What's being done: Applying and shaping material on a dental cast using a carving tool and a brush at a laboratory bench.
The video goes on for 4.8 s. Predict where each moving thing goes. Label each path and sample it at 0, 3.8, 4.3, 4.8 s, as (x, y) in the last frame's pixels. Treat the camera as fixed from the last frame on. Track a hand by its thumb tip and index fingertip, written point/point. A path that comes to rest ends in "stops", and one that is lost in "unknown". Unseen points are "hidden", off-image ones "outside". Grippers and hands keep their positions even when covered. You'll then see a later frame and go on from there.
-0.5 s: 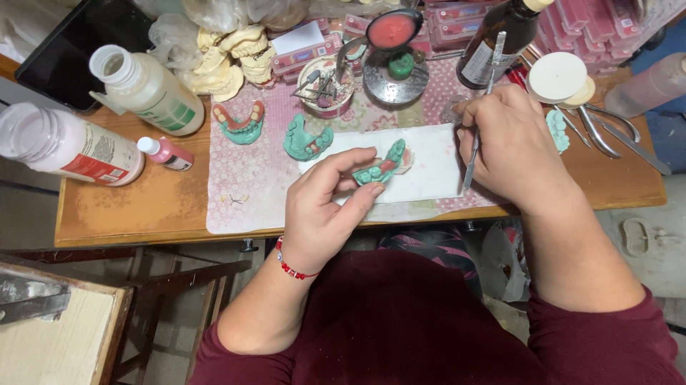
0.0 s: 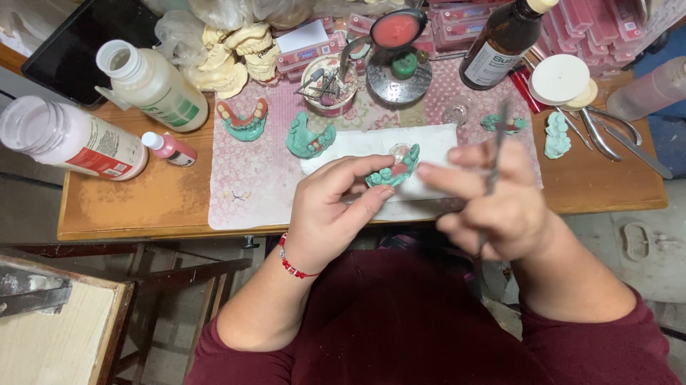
small green partial dental cast with pink patch: (397, 171) (367, 166) stops
metal double-ended carving spatula: (492, 180) (474, 149) stops
small bent wire clasp: (236, 196) (236, 196) (236, 196) (281, 192)
left hand: (389, 190)/(390, 162) (214, 207)/(218, 202) (230, 221)/(227, 212) (236, 223)/(232, 231)

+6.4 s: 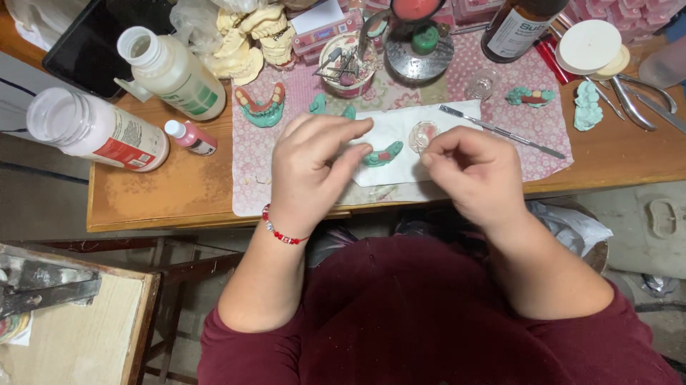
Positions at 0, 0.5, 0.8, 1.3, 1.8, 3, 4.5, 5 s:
small bent wire clasp: (421, 154) (387, 160) hidden hidden hidden hidden hidden hidden
left hand: (375, 151)/(378, 124) (379, 164)/(382, 139) (380, 158)/(382, 151) (379, 158)/(381, 151) (380, 159)/(382, 150) (383, 157)/(384, 148) (382, 160)/(367, 135) (400, 160)/(370, 155)
right hand: (425, 158)/(425, 160) (395, 161)/(395, 165) (394, 162)/(396, 167) (399, 160)/(402, 164) (400, 160)/(400, 136) (396, 152)/(392, 141) (503, 86)/(495, 58) (419, 127)/(414, 119)

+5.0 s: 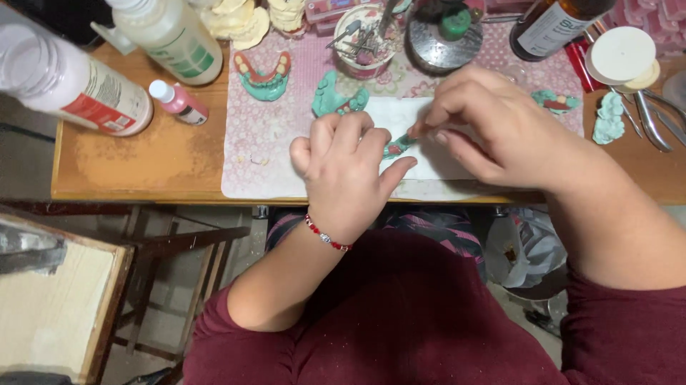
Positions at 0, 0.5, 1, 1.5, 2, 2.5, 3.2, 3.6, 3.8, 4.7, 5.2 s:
left hand: (413, 160)/(382, 151) (409, 152)/(377, 153) (401, 150)/(370, 153) (400, 150)/(369, 152) (399, 150)/(370, 152) (419, 152)/(379, 144) (401, 162)/(372, 124) (401, 155)/(373, 128) (396, 153)/(373, 134) stops
right hand: (443, 128)/(440, 118) (418, 130)/(412, 124) (397, 132)/(390, 133) (397, 131)/(390, 136) (400, 130)/(392, 136) (412, 120)/(399, 127) (407, 143)/(401, 141) (400, 142)/(388, 150) (402, 140)/(392, 147) (399, 142)/(393, 147) (402, 132)/(399, 138)

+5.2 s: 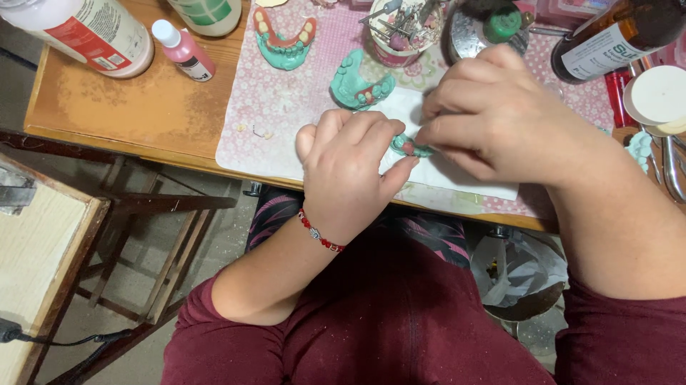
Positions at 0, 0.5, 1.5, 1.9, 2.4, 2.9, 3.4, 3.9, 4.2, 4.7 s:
left hand: (415, 157)/(399, 131) (422, 159)/(396, 138) (426, 165)/(399, 135) (413, 172)/(395, 137) (334, 186)/(326, 158) (242, 137)/(241, 126) (238, 128)/(231, 135) (315, 157)/(313, 156) (400, 155)/(398, 156) (415, 162)/(414, 161)
right hand: (428, 135)/(422, 141) (429, 136)/(433, 138) (435, 134)/(429, 124) (530, 93)/(532, 62) (487, 187)/(497, 166) (509, 178)/(522, 158) (505, 173)/(513, 162) (514, 169)/(514, 171) (465, 160)/(465, 155) (432, 151)/(434, 160)

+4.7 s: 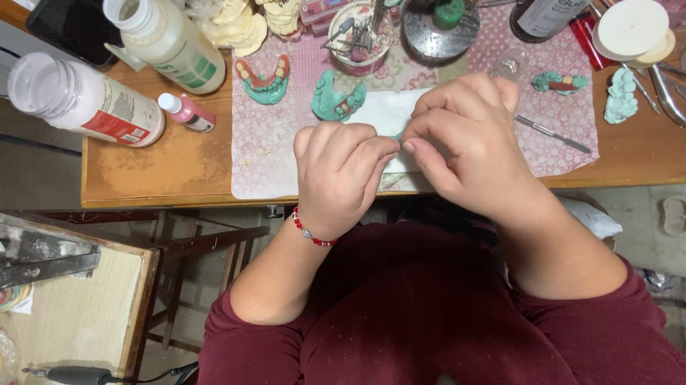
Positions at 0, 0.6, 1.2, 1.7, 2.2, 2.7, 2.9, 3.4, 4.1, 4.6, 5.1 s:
metal double-ended carving spatula: (536, 126) (536, 126) (536, 126) (536, 126) (536, 126) (536, 126) (516, 112) (490, 145) (452, 194) stops
left hand: (391, 147)/(392, 146) (384, 157)/(378, 127) (385, 153)/(378, 134) (383, 151)/(374, 141) (386, 150)/(380, 138) stops
right hand: (406, 133)/(411, 141) (387, 151)/(399, 145) (383, 145)/(395, 145) (410, 136)/(414, 130) (403, 156)/(395, 150) (426, 153)/(419, 142) (532, 120)/(531, 116) (563, 128)/(562, 122) (417, 169)/(423, 174) stops

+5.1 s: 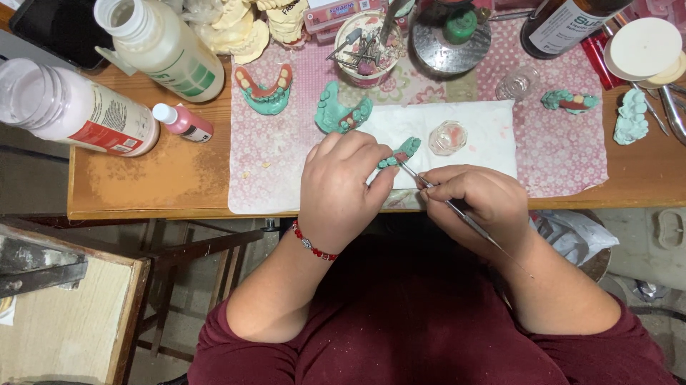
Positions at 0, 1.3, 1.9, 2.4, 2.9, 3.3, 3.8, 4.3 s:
metal double-ended carving spatula: (462, 215) (465, 221) (479, 221) (484, 215) (484, 214) (484, 213) (483, 214) (659, 171)
left hand: (396, 165)/(389, 155) (391, 163)/(390, 153) (402, 169)/(394, 144) (404, 161)/(397, 152) (403, 159)/(398, 152) (403, 160)/(398, 151) (407, 167)/(398, 143) (433, 170)/(426, 119)
right hand: (425, 189)/(430, 195) (424, 192)/(429, 203) (433, 190)/(441, 201) (439, 183)/(450, 190) (437, 182)/(450, 189) (439, 183)/(450, 187) (438, 183)/(449, 190) (580, 173)/(626, 115)

